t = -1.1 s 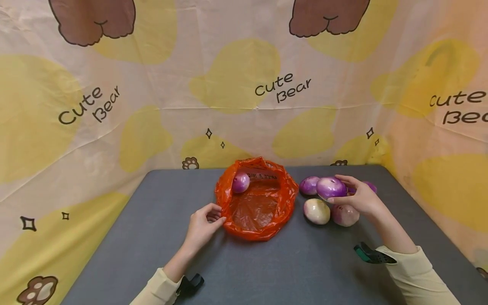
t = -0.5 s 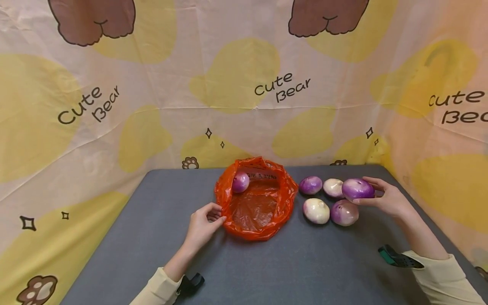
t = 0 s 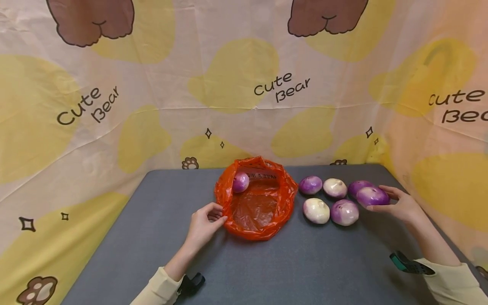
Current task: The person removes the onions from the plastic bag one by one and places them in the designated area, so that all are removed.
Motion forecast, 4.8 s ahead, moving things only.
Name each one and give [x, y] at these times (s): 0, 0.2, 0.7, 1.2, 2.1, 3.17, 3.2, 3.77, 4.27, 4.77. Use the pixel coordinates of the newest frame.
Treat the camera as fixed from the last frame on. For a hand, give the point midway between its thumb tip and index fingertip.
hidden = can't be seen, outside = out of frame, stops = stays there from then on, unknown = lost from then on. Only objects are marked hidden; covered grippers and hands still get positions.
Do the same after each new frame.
purple onion: [372, 197] [375, 202] [374, 211] [370, 210] stops
right hand: [372, 197] [375, 201] [374, 209] [371, 210] [382, 207] [329, 180] [327, 180] [289, 176] [259, 178] [245, 177]

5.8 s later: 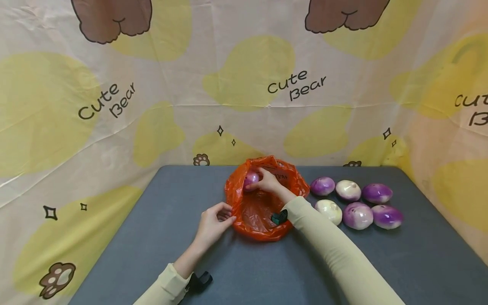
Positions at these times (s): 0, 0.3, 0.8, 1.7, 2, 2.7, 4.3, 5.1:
purple onion: [252, 180] [251, 181] [251, 183] [258, 187] [261, 187] [276, 187] [348, 183] [394, 190]
right hand: [246, 177] [245, 180] [247, 181] [256, 184] [259, 184] [274, 185] [348, 179] [394, 187]

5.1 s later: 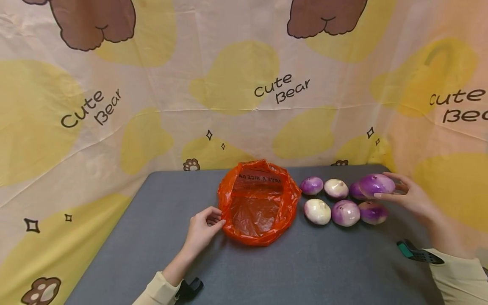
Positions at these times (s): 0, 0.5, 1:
purple onion: [377, 186] [400, 192] hidden
right hand: [377, 184] [402, 187] unknown

